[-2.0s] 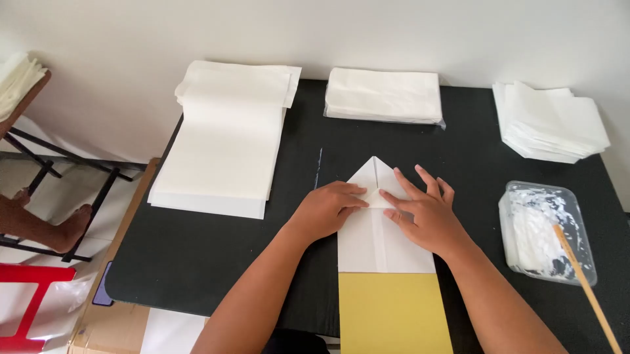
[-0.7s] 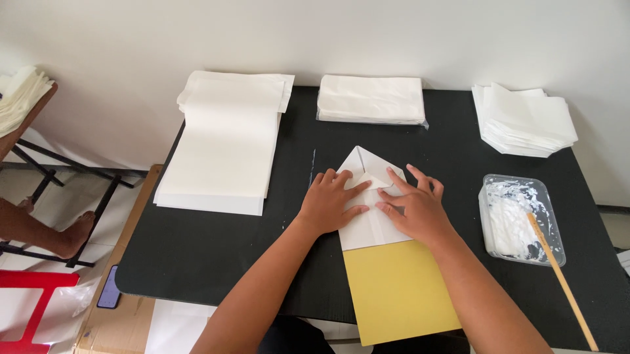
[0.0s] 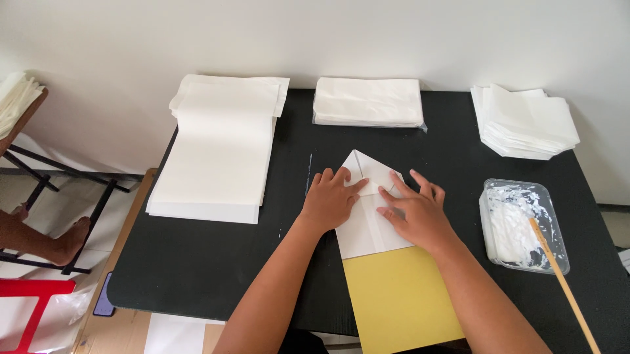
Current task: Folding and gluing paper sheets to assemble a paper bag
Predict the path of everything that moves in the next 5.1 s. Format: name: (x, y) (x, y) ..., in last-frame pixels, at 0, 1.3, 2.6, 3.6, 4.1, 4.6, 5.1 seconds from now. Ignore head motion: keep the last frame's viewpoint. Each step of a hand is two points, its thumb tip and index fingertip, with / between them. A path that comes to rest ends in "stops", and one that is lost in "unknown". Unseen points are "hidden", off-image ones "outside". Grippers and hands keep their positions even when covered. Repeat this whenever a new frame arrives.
white paper bag with yellow card insert: (380, 239) (378, 239) (380, 257) (380, 268) (378, 263) (373, 258) (372, 256)
left hand: (356, 196)/(363, 183) (357, 192)/(357, 179) (368, 206)/(361, 171) (358, 182)/(358, 176) (355, 178)/(354, 176) (359, 185)/(359, 176) (364, 185)/(364, 176)
right hand: (382, 210)/(380, 196) (375, 207)/(375, 196) (377, 218)/(387, 173) (366, 218)/(382, 189) (366, 218)/(363, 208) stops

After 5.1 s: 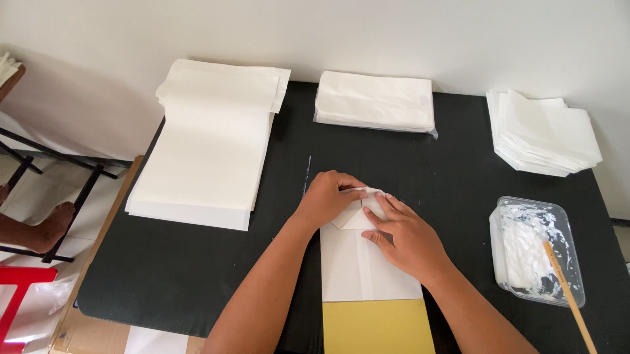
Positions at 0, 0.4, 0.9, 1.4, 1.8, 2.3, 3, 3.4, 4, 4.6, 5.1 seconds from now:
left hand: (366, 197)/(367, 187) (368, 189)/(374, 184) (365, 199)/(377, 195) (366, 214)/(374, 202) (364, 215)/(373, 205) (357, 222)/(371, 215) (372, 221)/(377, 203) (364, 216)/(356, 185) (363, 209)/(347, 182) (373, 217)/(376, 203) (369, 217)/(374, 207)
right hand: (364, 233)/(365, 216) (366, 233)/(367, 213) (365, 236)/(367, 212) (364, 235)/(369, 212) (373, 224)/(378, 199) (374, 222)/(376, 200) (381, 216)/(377, 198) (382, 217)/(382, 197) (382, 217)/(382, 197) (390, 208)/(394, 191) (386, 217)/(389, 200)

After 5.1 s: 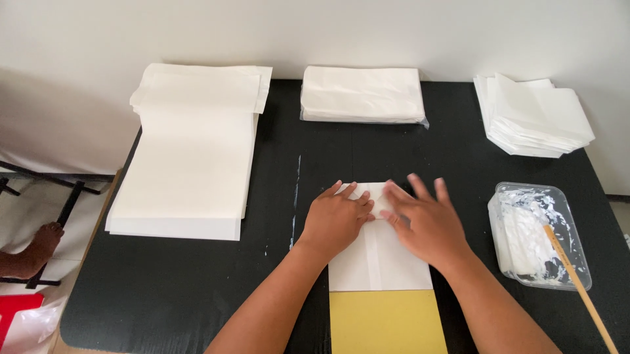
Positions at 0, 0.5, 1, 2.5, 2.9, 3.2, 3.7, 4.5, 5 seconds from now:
left hand: (367, 216)/(371, 204) (368, 216)/(373, 209) (373, 225)/(373, 205) (366, 217)/(370, 207) (365, 216)/(372, 208) (366, 214)/(373, 205) (372, 213)/(371, 201) (375, 223)/(367, 208) (368, 226)/(353, 193)
right hand: (384, 214)/(385, 196) (385, 208)/(393, 189) (384, 212)/(388, 188) (389, 207)/(375, 190) (393, 200)/(380, 187) (398, 194)/(390, 184) (391, 203)/(375, 197) (396, 197)/(382, 185) (414, 221)/(396, 214)

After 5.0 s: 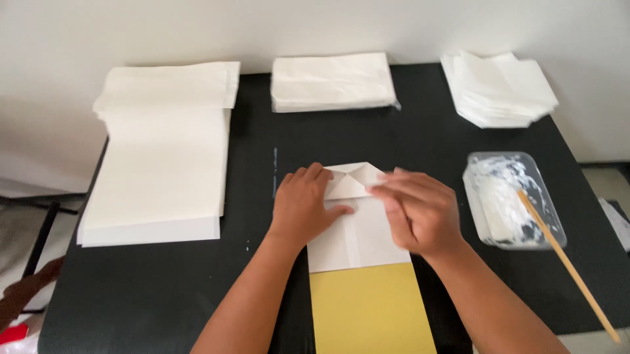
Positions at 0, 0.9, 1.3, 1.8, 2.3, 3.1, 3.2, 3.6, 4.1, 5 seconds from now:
wooden-handled glue brush: (564, 260) outside outside outside outside outside outside outside outside outside
left hand: (347, 211)/(329, 180) (350, 212)/(331, 188) (350, 211)/(331, 187) (350, 211)/(332, 186) (350, 212)/(331, 188) (348, 211)/(331, 188) (348, 211)/(331, 188) (348, 211)/(333, 187) (349, 212)/(331, 188) (354, 204)/(352, 190)
right hand: (385, 198)/(368, 193) outside outside outside/(612, 185) outside/(616, 190) outside outside outside outside outside

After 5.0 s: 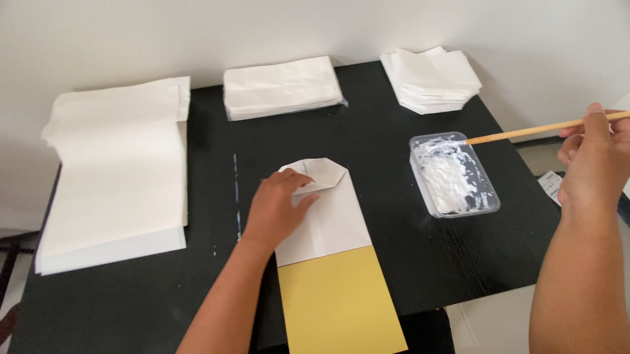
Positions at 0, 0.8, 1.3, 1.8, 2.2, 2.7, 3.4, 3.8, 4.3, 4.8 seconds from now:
wooden-handled glue brush: (549, 128) (387, 131) (397, 137) (395, 141) (383, 146) (375, 150) (371, 150) (381, 150) (376, 151) (387, 154)
left hand: (314, 196)/(311, 183) (355, 227)/(345, 206) (343, 245)/(317, 191) (350, 228)/(327, 183) (352, 237)/(330, 199) (354, 241)/(332, 202) (360, 243)/(331, 205) stops
right hand: (597, 109)/(590, 121) (400, 111)/(401, 118) (429, 112)/(426, 120) (425, 116)/(423, 122) (401, 122)/(403, 132) (392, 127)/(394, 136) (385, 127)/(390, 135) (401, 126)/(405, 131) (388, 128)/(395, 136) (407, 127)/(408, 133)

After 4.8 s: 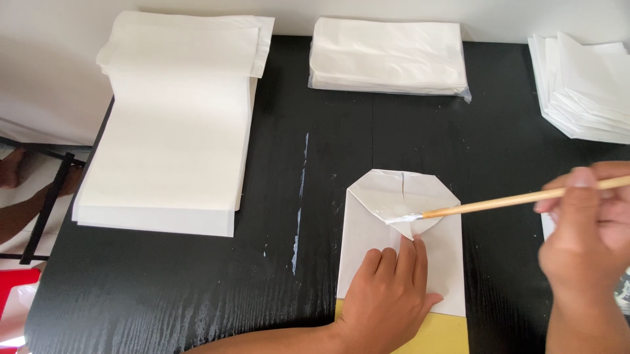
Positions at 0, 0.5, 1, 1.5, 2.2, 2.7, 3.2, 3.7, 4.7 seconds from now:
wooden-handled glue brush: (528, 198) (529, 197) (529, 203) (542, 203) (538, 219) (547, 229) (551, 236) (538, 214) (534, 198)
left hand: (443, 299)/(418, 241) (443, 299)/(418, 241) (441, 299)/(416, 242) (378, 241)/(379, 205) (392, 246)/(394, 218) (392, 247)/(392, 216) (393, 248)/(392, 220) (392, 248)/(390, 221) (392, 242)/(394, 222)
right hand: (584, 172)/(579, 180) (590, 173)/(585, 177) (586, 178)/(578, 188) (601, 179)/(593, 188) (601, 210)/(586, 222) (620, 216)/(589, 238) (588, 235)/(583, 234) (583, 195)/(573, 203) (572, 165)/(575, 181)

